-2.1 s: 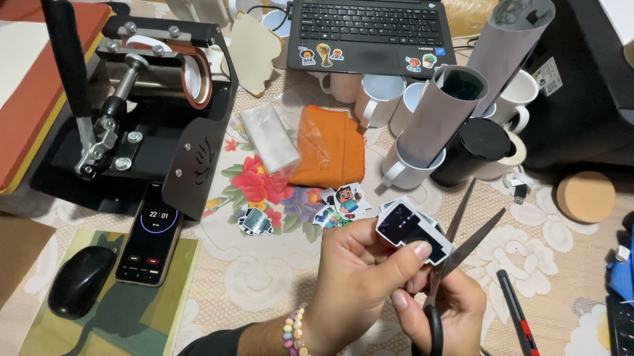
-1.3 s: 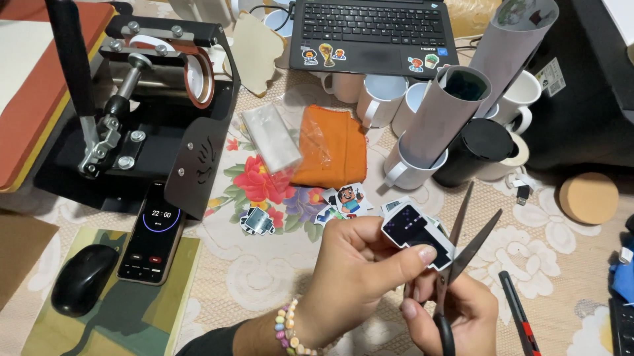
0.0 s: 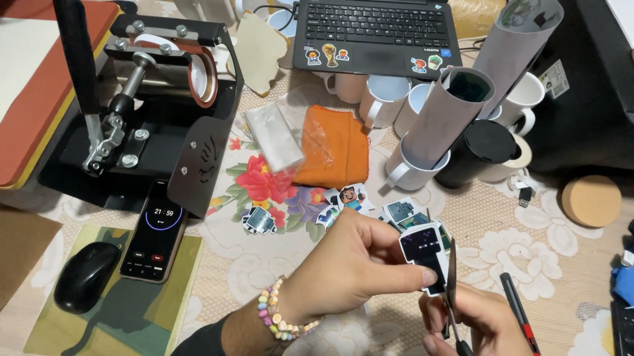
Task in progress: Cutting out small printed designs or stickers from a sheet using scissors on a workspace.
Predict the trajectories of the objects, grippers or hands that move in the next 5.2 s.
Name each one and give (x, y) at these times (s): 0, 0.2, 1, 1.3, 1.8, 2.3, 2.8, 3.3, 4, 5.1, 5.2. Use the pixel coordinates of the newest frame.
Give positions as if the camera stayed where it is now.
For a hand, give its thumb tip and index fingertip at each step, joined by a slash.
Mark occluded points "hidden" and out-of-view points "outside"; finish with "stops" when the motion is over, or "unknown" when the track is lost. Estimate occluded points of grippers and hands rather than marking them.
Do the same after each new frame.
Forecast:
black-handled scissors: (450, 303) (449, 302) (452, 298) (454, 297) (456, 303) (448, 305) (445, 308) (445, 311) (447, 313) (438, 317) (439, 318)
black figure sticker with white border: (424, 259) (424, 258) (419, 266) (420, 274) (422, 259) (426, 256) (424, 262) (425, 269) (426, 274) (418, 291) (420, 294)
left hand: (434, 278)/(413, 285) (433, 278)/(412, 286) (436, 283)/(413, 293) (440, 289)/(436, 293) (432, 276)/(417, 280) (427, 270)/(413, 275) (425, 272)/(406, 279) (428, 280)/(408, 288) (430, 293)/(420, 280) (423, 266)/(419, 271) (422, 267)/(420, 273)
right hand: (418, 331)/(445, 335) (418, 330)/(444, 335) (420, 322)/(440, 326) (419, 321)/(439, 326) (421, 332)/(444, 335) (415, 337)/(440, 341) (413, 342)/(441, 343) (410, 332)/(438, 338) (413, 336)/(443, 345) (408, 342)/(432, 342) (407, 342)/(426, 338)

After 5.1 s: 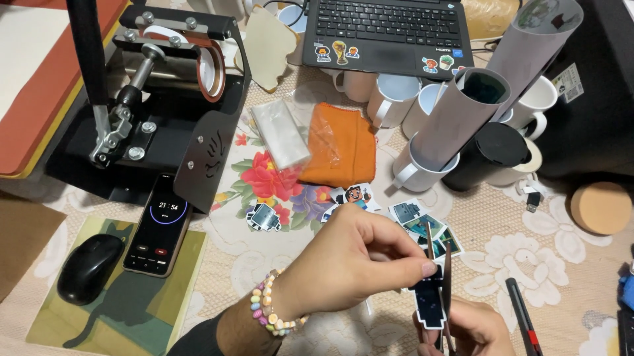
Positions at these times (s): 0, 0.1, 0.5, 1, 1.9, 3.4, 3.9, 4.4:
black-handled scissors: (445, 321) (446, 323) (446, 323) (452, 321) (461, 313) (448, 318) (447, 314) (447, 301)
black figure sticker with white border: (428, 295) (430, 298) (430, 299) (437, 303) (465, 310) (430, 301) (432, 299) (441, 271)
left hand: (434, 269)/(429, 275) (433, 271)/(430, 277) (436, 272)/(431, 280) (435, 275)/(434, 281) (436, 299)/(425, 307) (431, 273)/(430, 275) (434, 269)/(431, 270) (448, 256)/(444, 273)
right hand: (414, 346)/(438, 346) (413, 345)/(432, 342) (413, 342)/(430, 342) (420, 349)/(436, 345) (423, 340)/(444, 339) (420, 354)/(439, 353) (414, 341)/(439, 351) (416, 302)/(419, 290)

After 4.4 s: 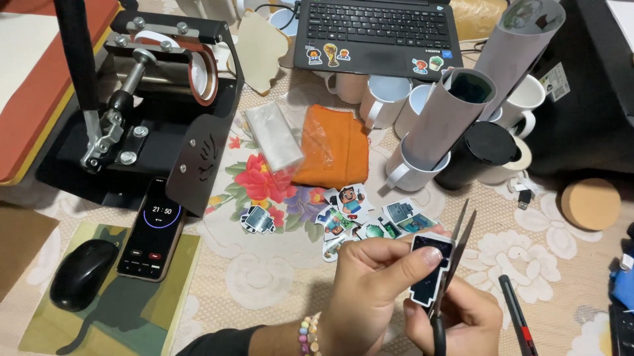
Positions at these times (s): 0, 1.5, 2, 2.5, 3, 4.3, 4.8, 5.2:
black-handled scissors: (438, 299) (464, 292) (464, 309) (459, 321) (452, 322) (452, 298) stops
black figure sticker with white border: (429, 269) (438, 285) (421, 293) (414, 301) (410, 302) (417, 270) stops
left hand: (435, 254)/(432, 271) (452, 278)/(448, 279) (441, 293)/(436, 287) (436, 302)/(431, 294) (434, 304)/(426, 299) (444, 268)/(436, 289) (444, 268)/(435, 283) (442, 269)/(434, 282)
right hand: (408, 301)/(410, 289) (430, 314)/(444, 318) (437, 342)/(464, 353) outside (459, 355)/outside (421, 326)/(438, 328) (416, 323)/(435, 326) (420, 325)/(438, 331)

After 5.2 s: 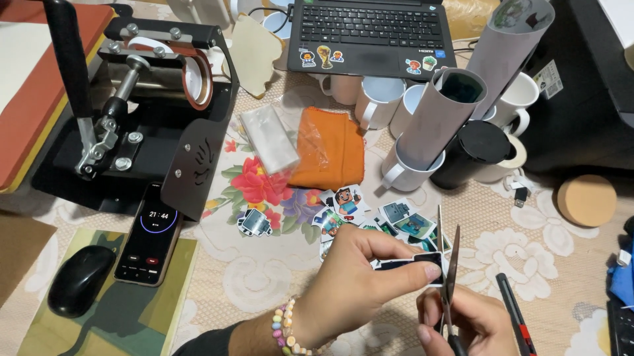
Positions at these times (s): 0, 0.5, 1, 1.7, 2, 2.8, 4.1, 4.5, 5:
black-handled scissors: (446, 299) (445, 302) (445, 301) (448, 300) (448, 299) (454, 303) (470, 305) (458, 303) (455, 303)
black figure sticker with white border: (410, 268) (410, 268) (409, 268) (410, 270) (410, 270) (421, 282) (433, 271) stops
left hand: (435, 268)/(427, 281) (435, 269)/(427, 276) (435, 267)/(429, 275) (436, 270)/(424, 273) (437, 271)/(425, 279) (455, 287)/(442, 308) (446, 278)/(435, 291) (450, 277)/(425, 298) (448, 277)/(423, 297)
right hand: (415, 324)/(433, 329) (414, 330)/(435, 331) (414, 330)/(435, 332) (417, 329)/(441, 340) (418, 328)/(441, 341) (423, 322)/(441, 335) (422, 317)/(443, 325) (416, 323)/(432, 328) (412, 322)/(432, 330)

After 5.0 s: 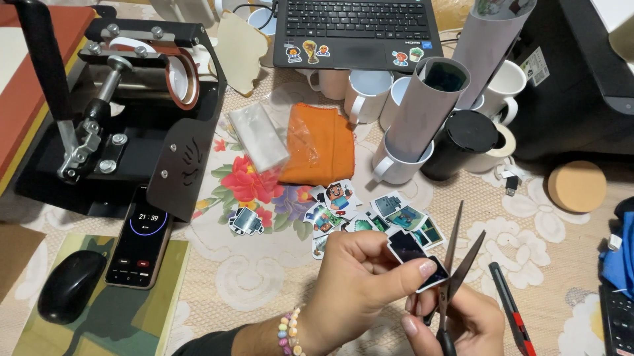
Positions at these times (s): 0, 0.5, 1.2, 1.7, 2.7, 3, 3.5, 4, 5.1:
black-handled scissors: (445, 294) (444, 293) (440, 301) (442, 296) (441, 299) (443, 302) (551, 315) (579, 310) hidden
black figure sticker with white border: (417, 260) (417, 259) (413, 256) (415, 257) (412, 257) (410, 256) (422, 260) (404, 247) (241, 233)
left hand: (434, 267)/(410, 288) (434, 266)/(413, 286) (430, 262)/(410, 287) (431, 264)/(413, 289) (430, 265)/(401, 285) (425, 265)/(376, 281) (436, 268)/(423, 270) (415, 245)/(408, 236) outside/(350, 300)
right hand: (402, 314)/(423, 321) (402, 314)/(423, 319) (400, 319)/(420, 324) (401, 317)/(422, 324) (405, 315)/(425, 329) (408, 321)/(433, 333) (489, 334)/(499, 325) (588, 323)/(569, 245) unknown

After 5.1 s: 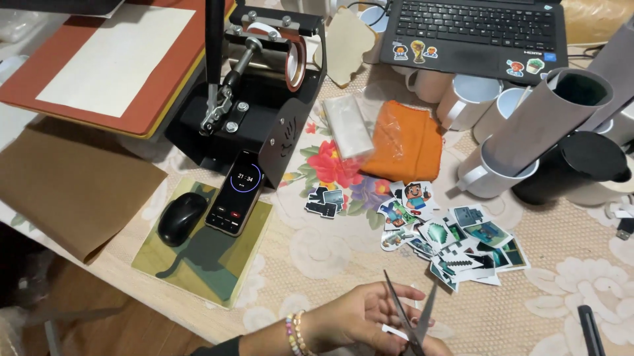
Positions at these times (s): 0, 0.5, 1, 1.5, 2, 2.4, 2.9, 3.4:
black-handled scissors: hidden (416, 340) (410, 347) (394, 341) stops
small white paper scrap: (415, 295) (415, 295) (415, 295) (415, 295) (415, 286) (416, 278) (416, 267) (389, 265)
left hand: (395, 344)/(417, 295) (399, 331)/(403, 319) (395, 332)/(402, 322) (385, 250)/(394, 244) (373, 231)/(394, 244) (389, 270)/(394, 255) (395, 274)/(401, 259) (390, 272)/(398, 258)

